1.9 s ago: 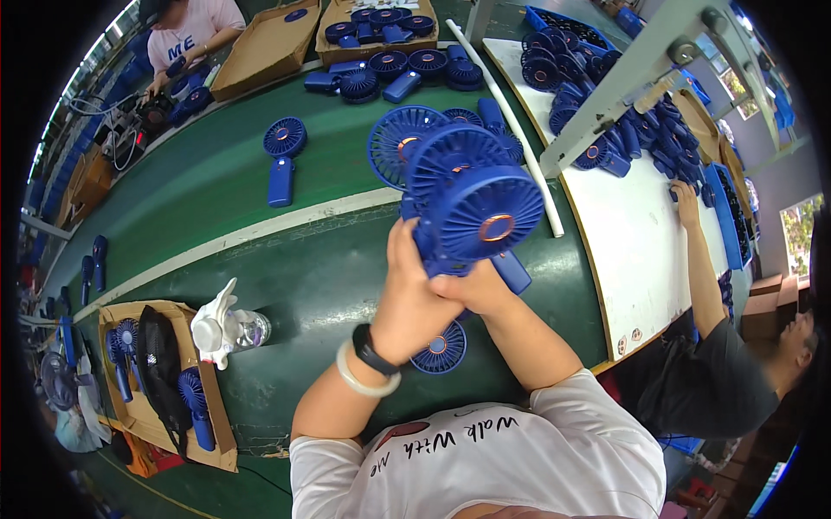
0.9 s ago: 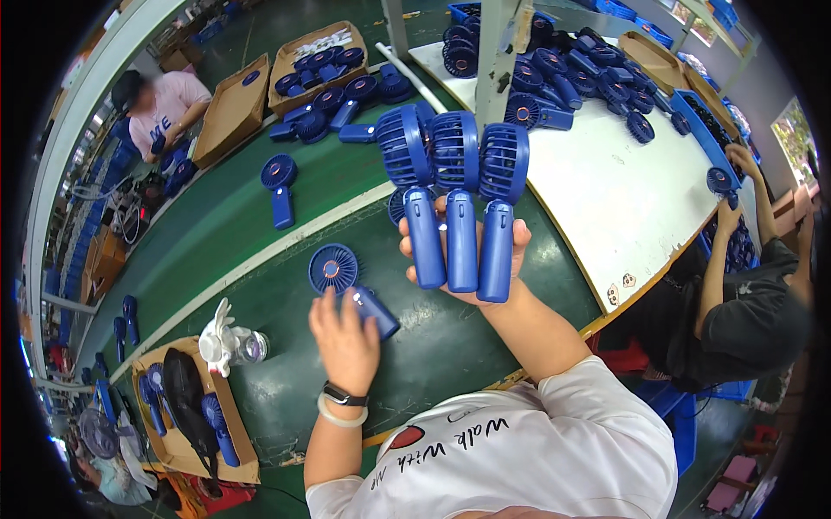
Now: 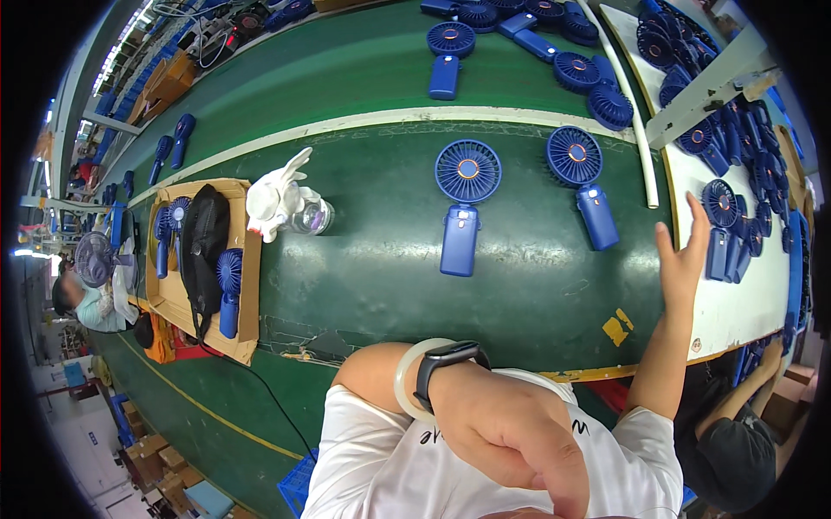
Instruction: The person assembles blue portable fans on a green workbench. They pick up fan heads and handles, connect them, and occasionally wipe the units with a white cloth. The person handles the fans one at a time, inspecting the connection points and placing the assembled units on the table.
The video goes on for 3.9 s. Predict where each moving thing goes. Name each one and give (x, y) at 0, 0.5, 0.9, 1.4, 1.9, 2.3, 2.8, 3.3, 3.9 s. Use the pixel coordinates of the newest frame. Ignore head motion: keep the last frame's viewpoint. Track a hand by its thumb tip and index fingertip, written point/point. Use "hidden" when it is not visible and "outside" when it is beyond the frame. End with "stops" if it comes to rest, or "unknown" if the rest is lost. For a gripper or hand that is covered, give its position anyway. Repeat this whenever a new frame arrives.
blue handheld fan: (464, 202) (464, 202) (468, 171) (461, 182) (458, 200) (457, 201) (461, 201) (448, 191) (471, 209)
blue handheld fan: (583, 183) (584, 181) (552, 152) (552, 155) (551, 158) (551, 159) (551, 158) (541, 169) (534, 178)
left hand: (528, 496)/(559, 517) (538, 370)/(562, 339) (462, 218)/(444, 193) (459, 230)/(469, 203) (468, 229)/(467, 209) (473, 232)/(468, 205) (470, 230)/(470, 209) (483, 244)/(463, 206) (488, 280)/(492, 248)
right hand: (664, 226)/(688, 194) (587, 225)/(593, 191) (555, 185)/(567, 155) (592, 176)/(541, 170) (592, 177)/(534, 170) (585, 180)/(537, 163) (588, 177)/(533, 177) (539, 191)/(527, 175) (526, 204)/(522, 184)

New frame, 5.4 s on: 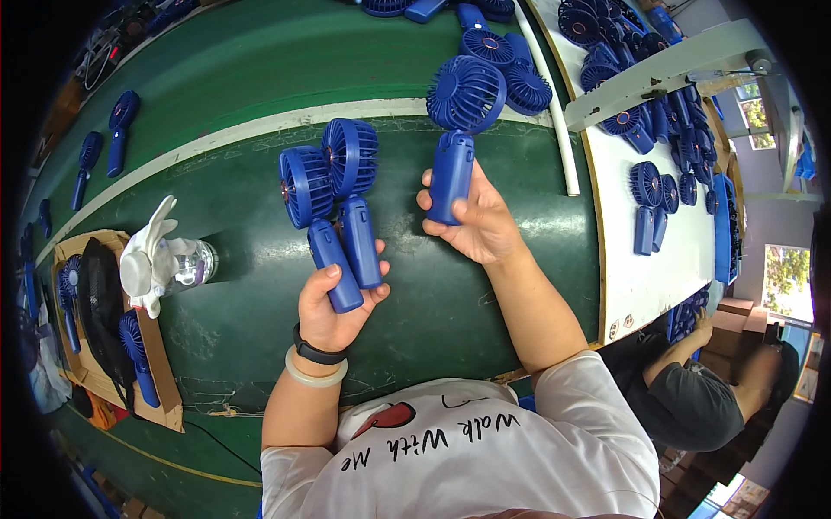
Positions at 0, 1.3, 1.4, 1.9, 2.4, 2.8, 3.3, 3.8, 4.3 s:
blue handheld fan: (318, 223) (308, 226) (308, 225) (312, 247) (358, 189) (388, 201) (385, 206) (580, 225) (643, 204)
blue handheld fan: (355, 197) (344, 196) (344, 196) (348, 204) (408, 221) (437, 203) (431, 203) (591, 158) (655, 181)
blue handheld fan: (460, 134) (432, 166) (432, 166) (439, 162) (439, 293) (480, 223) (476, 221) (605, 136) (664, 164)
left hand: (331, 267)/(348, 227) (320, 272)/(347, 228) (321, 273)/(350, 228) (380, 298)/(364, 228) (432, 312)/(383, 235) (429, 304)/(374, 230) (423, 300)/(391, 242) (403, 292)/(410, 261) (388, 279)/(392, 254)
right hand: (465, 193)/(448, 142) (427, 202)/(428, 170) (426, 202)/(427, 170) (427, 202)/(429, 165) (407, 333)/(376, 241) (516, 243)/(414, 210) (512, 233)/(421, 222) (556, 250)/(571, 197) (638, 209)/(672, 200)

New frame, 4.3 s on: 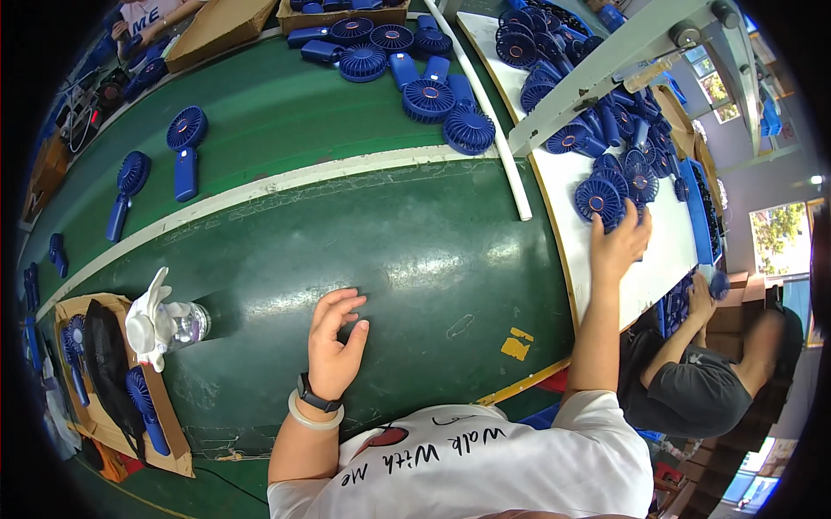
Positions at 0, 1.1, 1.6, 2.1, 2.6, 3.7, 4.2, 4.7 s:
blue handheld fan: (467, 121) (454, 330) (311, 253) (316, 271) (320, 261) (309, 260) stops
blue handheld fan: (430, 92) (430, 92) (451, 89) (364, 142) (368, 134) (368, 185) (378, 186) (370, 203)
left hand: (363, 323)/(362, 300) (356, 306)/(414, 305) (308, 286)/(331, 258) (356, 302)/(331, 264) (339, 289)/(329, 259) (327, 285)/(324, 261) stops
right hand: (599, 217)/(630, 200) (535, 339)/(458, 316) (428, 120)/(437, 86) (390, 143)/(391, 104) (401, 147)/(404, 120) (404, 215)/(366, 202) (405, 203)/(370, 205) (375, 232)/(368, 211)

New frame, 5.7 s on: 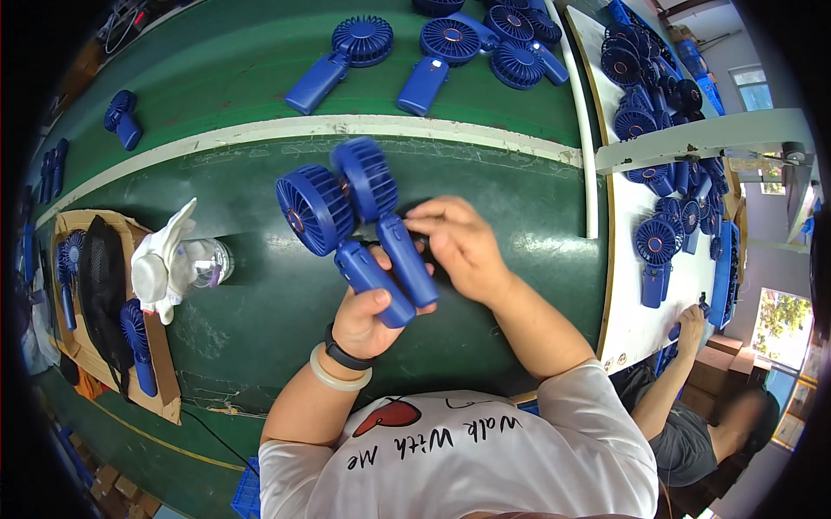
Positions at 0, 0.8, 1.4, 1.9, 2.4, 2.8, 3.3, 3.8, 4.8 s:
blue handheld fan: (339, 241) (345, 232) (330, 239) (341, 241) (345, 242) (336, 244) (335, 246) (317, 267) (411, 195)
blue handheld fan: (383, 218) (382, 214) (379, 217) (390, 221) (396, 221) (380, 213) (378, 212) (368, 232) (456, 188)
blue handheld fan: (439, 58) (465, 88) (458, 160) (450, 179) (458, 176) (455, 178) (457, 177) (415, 199) (503, 205)
left hand: (388, 299)/(388, 260) (364, 290)/(401, 238) (360, 318)/(393, 228) (376, 320)/(400, 235) (382, 319)/(402, 238) (393, 312)/(391, 232) (401, 310)/(389, 229) (382, 339)/(399, 231) (435, 299)/(400, 222)
right hand: (429, 237)/(414, 224) (489, 112)/(471, 98) (501, 186)/(450, 181) (445, 215)/(438, 185) (448, 215)/(440, 185) (448, 216)/(441, 186) (449, 214)/(443, 180) (444, 252)/(416, 220) (525, 242)/(432, 208)

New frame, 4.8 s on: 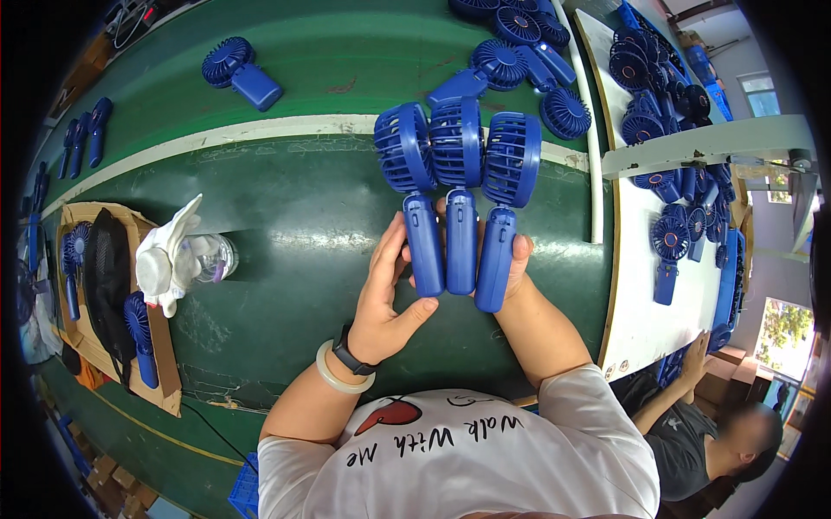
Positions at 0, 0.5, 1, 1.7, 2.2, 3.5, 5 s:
blue handheld fan: (414, 195) (413, 195) (636, 274) (651, 253) stops
blue handheld fan: (458, 188) (458, 186) (648, 218) (661, 226) (661, 226) hidden hidden
blue handheld fan: (505, 205) (504, 198) (653, 200) (676, 221) (676, 221) hidden hidden
blue handheld fan: (483, 73) (483, 73) (483, 73) (483, 73) (494, 72) (397, 242) (386, 235)
blue handheld fan: (564, 105) (564, 105) (564, 105) (564, 105) (564, 105) (557, 105) (524, 211)
left hand: (436, 299)/(402, 222) (433, 295)/(403, 221) (415, 279)/(414, 243) (417, 281)/(417, 247) (413, 283)/(414, 253) (417, 282)/(418, 243) (409, 266)/(408, 235)
right hand: (527, 243)/(435, 207) (534, 224)/(435, 201) (600, 301)/(621, 263) (530, 189)/(545, 156) (476, 107)/(489, 85) (544, 112)/(570, 90) (561, 242)/(567, 219)

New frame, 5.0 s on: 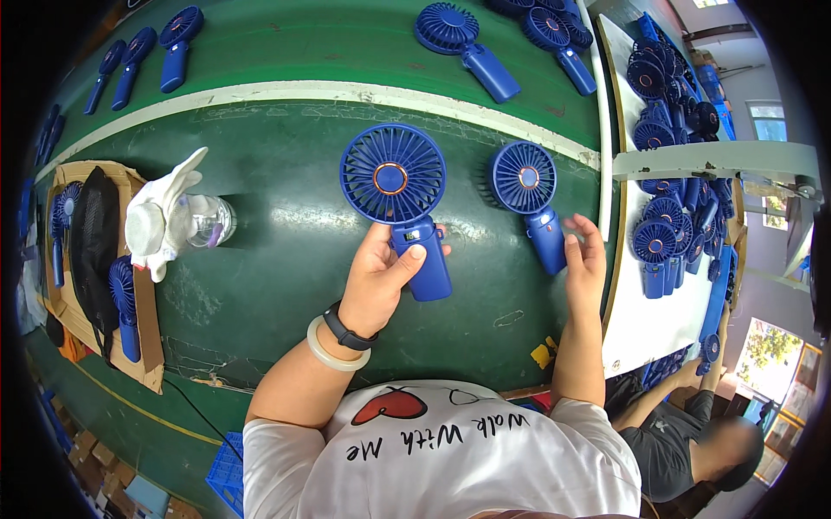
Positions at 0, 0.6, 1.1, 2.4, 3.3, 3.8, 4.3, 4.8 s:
blue handheld fan: (403, 208) (395, 204) (396, 203) (394, 206) (363, 208) (352, 210) (349, 210) (371, 233)
blue handheld fan: (532, 201) (491, 142) (481, 156) (474, 169) (396, 190) (386, 189) (382, 198) (402, 211)
blue handheld fan: (464, 47) (464, 47) (464, 47) (464, 47) (586, 78) (489, 159) (489, 156) (496, 154)
left hand: (420, 243)/(420, 212) (417, 241)/(413, 206) (417, 246)/(415, 213) (404, 249)/(405, 215) (333, 211)/(388, 199) (328, 215)/(381, 206) (327, 212)/(399, 199) (363, 257)/(404, 201)
right hand: (567, 235)/(574, 214) (523, 175)/(479, 160) (526, 181)/(467, 168) (470, 204)/(462, 171) (565, 109)/(577, 100) (472, 192)/(461, 176) (463, 204)/(457, 176) (465, 201)/(460, 174)

